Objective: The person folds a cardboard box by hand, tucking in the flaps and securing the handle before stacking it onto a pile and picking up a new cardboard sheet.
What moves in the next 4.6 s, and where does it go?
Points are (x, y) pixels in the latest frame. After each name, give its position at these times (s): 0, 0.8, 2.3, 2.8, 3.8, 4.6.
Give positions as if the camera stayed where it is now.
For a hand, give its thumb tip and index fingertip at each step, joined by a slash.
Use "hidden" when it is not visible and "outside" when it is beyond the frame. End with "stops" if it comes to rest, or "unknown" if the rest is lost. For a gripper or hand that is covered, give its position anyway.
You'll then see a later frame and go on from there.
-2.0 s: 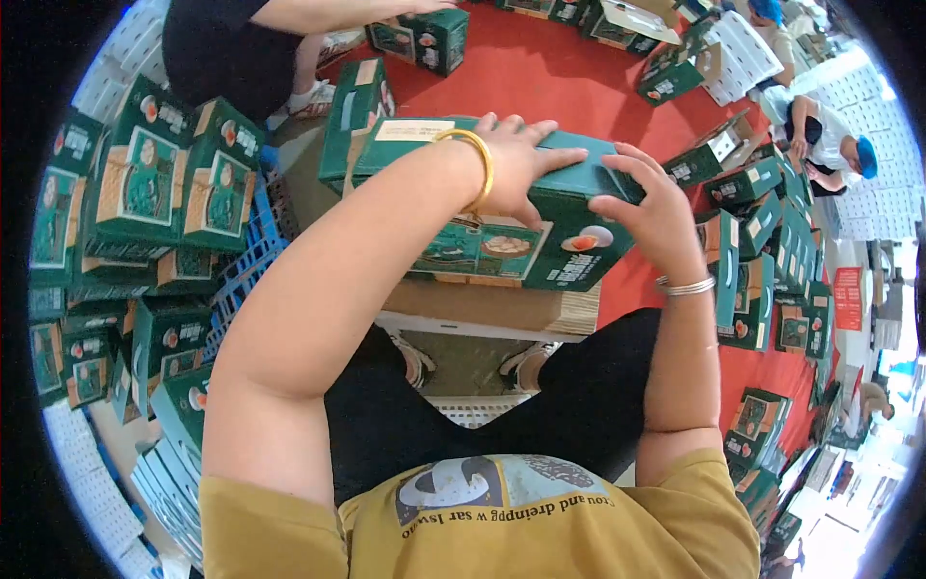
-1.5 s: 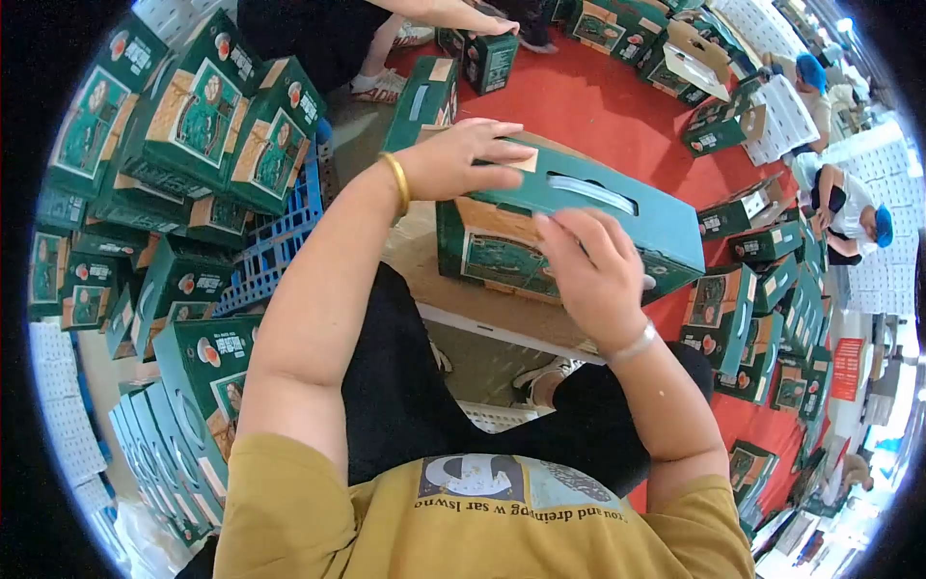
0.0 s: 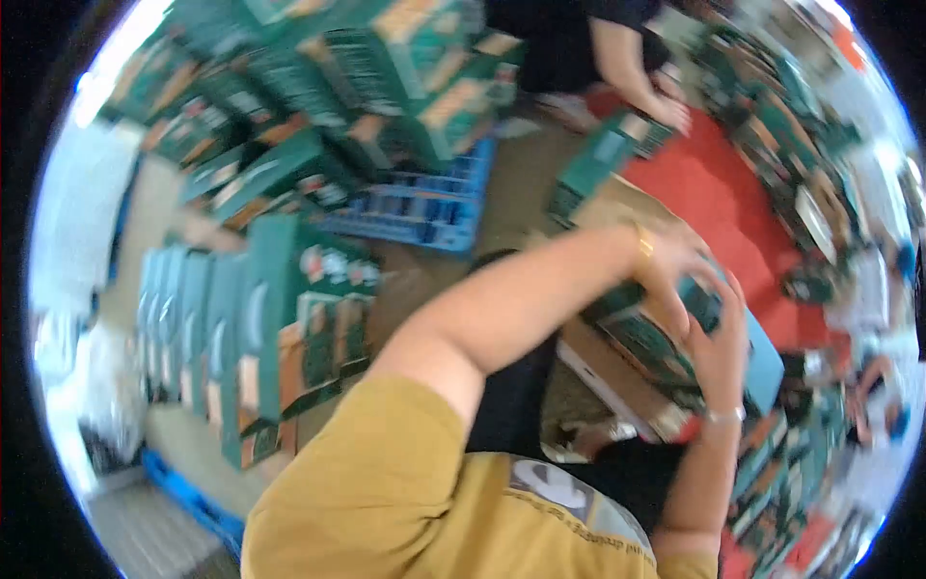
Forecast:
green cardboard gift box with handle: (687, 333) (682, 376) (257, 510) (260, 450) hidden hidden
left hand: (672, 331)/(715, 285) (642, 363)/(704, 337) (275, 546)/(239, 535) (265, 488)/(235, 469) (257, 449)/(245, 434) (638, 395)/(650, 335)
right hand: (686, 318)/(715, 277) (775, 406)/(769, 401) (735, 369)/(738, 355) (723, 391)/(736, 377) (706, 429)/(724, 412) (798, 369)/(810, 372)

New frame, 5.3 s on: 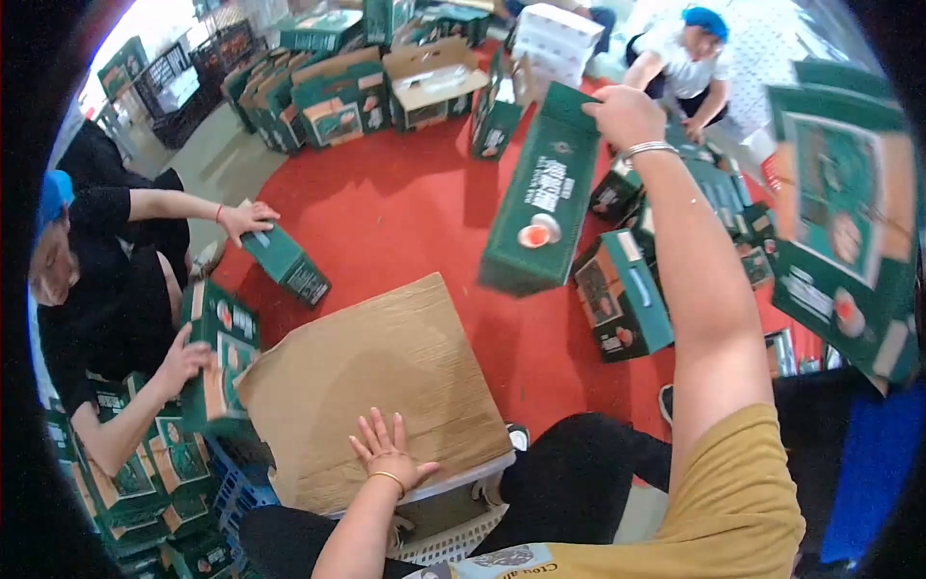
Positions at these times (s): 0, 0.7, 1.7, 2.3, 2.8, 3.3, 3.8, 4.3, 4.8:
green cardboard gift box with handle: (547, 195) (392, 449) (347, 522) (365, 491) (348, 541) (371, 563) (386, 564) (379, 551) (370, 574)
left hand: (439, 468)/(392, 417) (366, 479)/(331, 449) (323, 522)/(266, 473) (270, 475)/(283, 458) (284, 519)/(271, 501) (287, 547)/(328, 509) (259, 502)/(298, 475) (263, 504)/(281, 470) (317, 524)/(257, 498)
right hand: (584, 106)/(595, 102) (605, 552)/(646, 512) (541, 494)/(508, 424) (536, 398)/(510, 396) (524, 448)/(524, 422) (494, 463)/(489, 425) (543, 493)/(486, 453) (510, 461)/(486, 435) (493, 463)/(501, 446)

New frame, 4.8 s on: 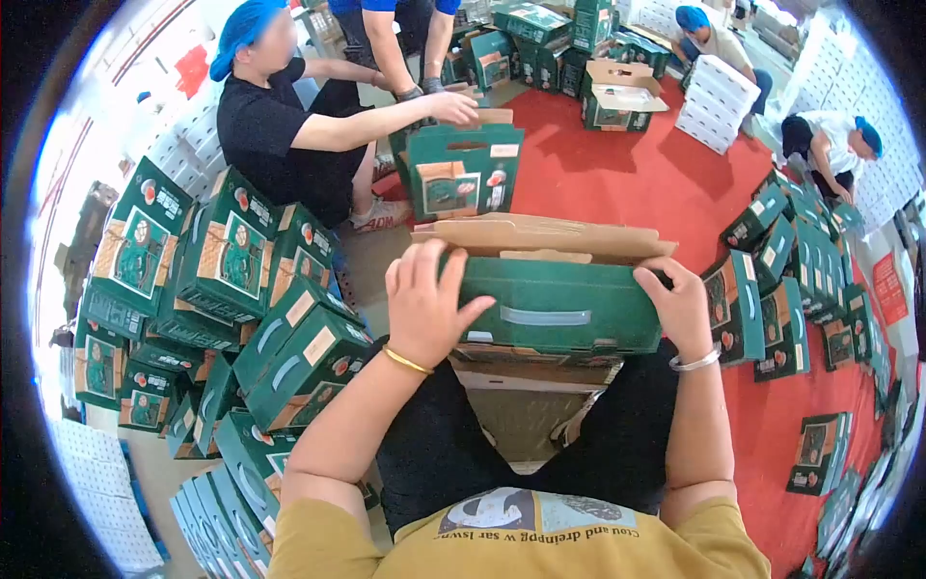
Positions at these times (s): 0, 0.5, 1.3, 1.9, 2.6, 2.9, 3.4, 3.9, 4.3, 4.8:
green cardboard gift box with handle: (550, 297) (540, 306) (537, 308) (535, 303) (536, 302) (533, 311) (521, 327) (526, 327) (518, 326) (525, 328)
left hand: (486, 300)/(460, 250) (502, 312)/(497, 277) (464, 286)/(449, 281) (443, 280)/(446, 267) (451, 279)/(454, 261) (473, 299)/(483, 251) (518, 365)/(533, 326) (511, 363)/(533, 338) (488, 336)/(504, 300) (466, 331)/(481, 288)
right hand: (639, 273)/(642, 272) (591, 317)/(599, 278) (620, 288)/(633, 281) (640, 283)/(665, 267) (628, 277)/(627, 257) (632, 282)/(631, 268) (566, 318)/(563, 306) (526, 306)/(553, 316) (607, 341)/(590, 300) (601, 339)/(593, 301)

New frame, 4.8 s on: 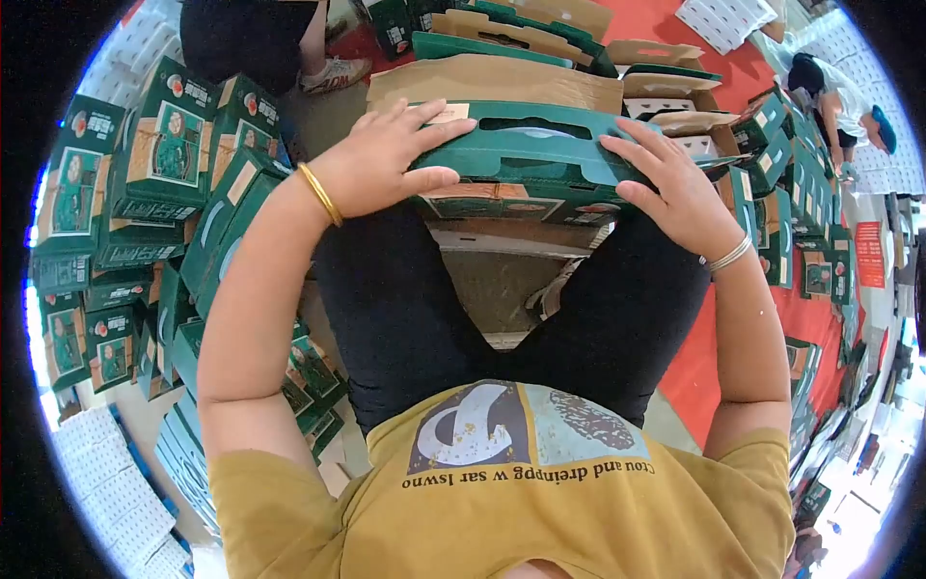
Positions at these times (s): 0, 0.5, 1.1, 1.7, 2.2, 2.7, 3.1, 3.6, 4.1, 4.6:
green cardboard gift box with handle: (518, 162) (520, 153) (521, 147) (519, 155) (535, 149) (525, 158) (529, 156) (535, 160) (528, 145) (520, 135)
left hand: (439, 167)/(459, 114) (436, 146)/(471, 107) (426, 137)/(476, 106) (564, 183)/(600, 128) (576, 172)/(608, 123) (573, 188)/(594, 158) (550, 202)/(566, 181) (567, 212)/(607, 160) (567, 161)/(595, 117) (572, 136)/(586, 100)
right hand: (617, 184)/(608, 137) (612, 165)/(611, 105) (627, 147)/(611, 117) (628, 175)/(612, 139) (629, 175)/(618, 138) (624, 203)/(615, 160) (630, 198)/(614, 159) (630, 198)/(638, 148) (615, 161)/(617, 126) (615, 144)/(612, 120)

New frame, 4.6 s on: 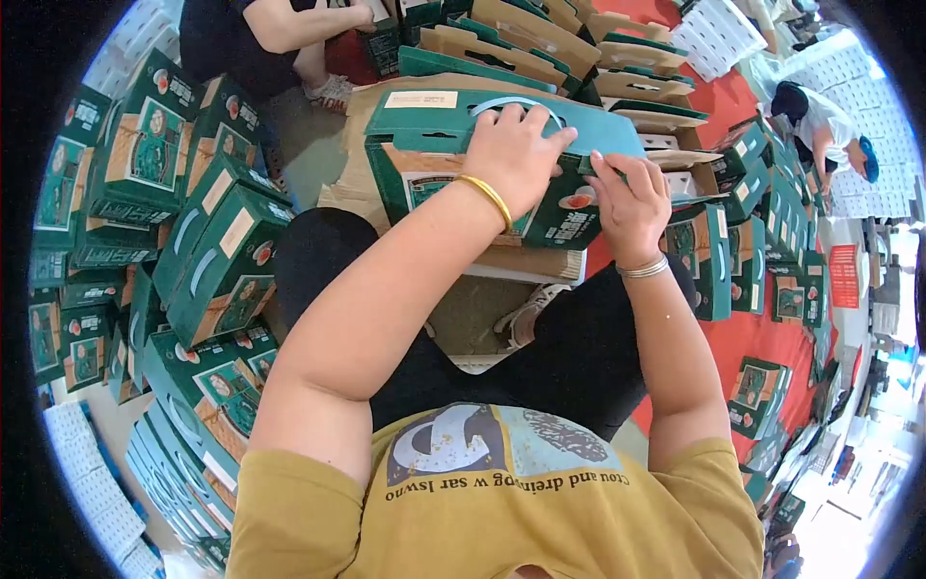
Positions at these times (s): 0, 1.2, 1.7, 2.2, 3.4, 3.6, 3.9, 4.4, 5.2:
green cardboard gift box with handle: (499, 166) (485, 177) (467, 196) (472, 202) (473, 195) (476, 196) (484, 195) stops
left hand: (551, 170)/(569, 134) (498, 219)/(528, 168) (400, 207)/(419, 153) (407, 209)/(421, 162) (406, 207)/(358, 191) (401, 193)/(389, 201) (401, 191)/(385, 199) (401, 198)/(387, 199) (384, 201)/(359, 189)
right hand: (594, 180)/(594, 157) (584, 208)/(583, 158) (456, 214)/(443, 158) (461, 221)/(442, 163) (462, 212)/(443, 168) (475, 207)/(452, 166) (475, 200)/(458, 164) (477, 200)/(461, 164) (468, 225)/(441, 190)

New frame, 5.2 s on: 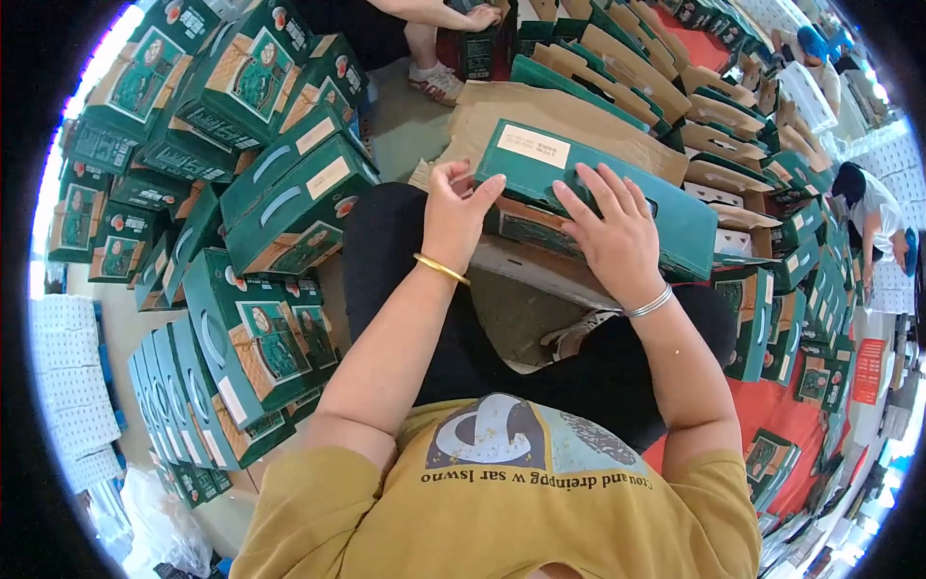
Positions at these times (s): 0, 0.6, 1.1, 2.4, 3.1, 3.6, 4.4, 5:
green cardboard gift box with handle: (593, 203) (589, 199) (589, 198) (574, 165) (569, 159) (560, 180) (480, 162) (95, 441)
left hand: (498, 183)/(473, 167) (508, 208)/(495, 216) (507, 190)/(495, 195) (538, 107)/(556, 102) (541, 103)/(553, 100) (555, 172)/(558, 126) (422, 228)/(427, 104) (101, 453)/(83, 464)
right hand: (570, 224)/(558, 185) (569, 220)/(560, 181) (573, 220)/(562, 182) (553, 142)/(552, 119) (555, 135)/(561, 119) (551, 167)/(578, 119) (792, 201)/(792, 196) (680, 206)/(691, 186)

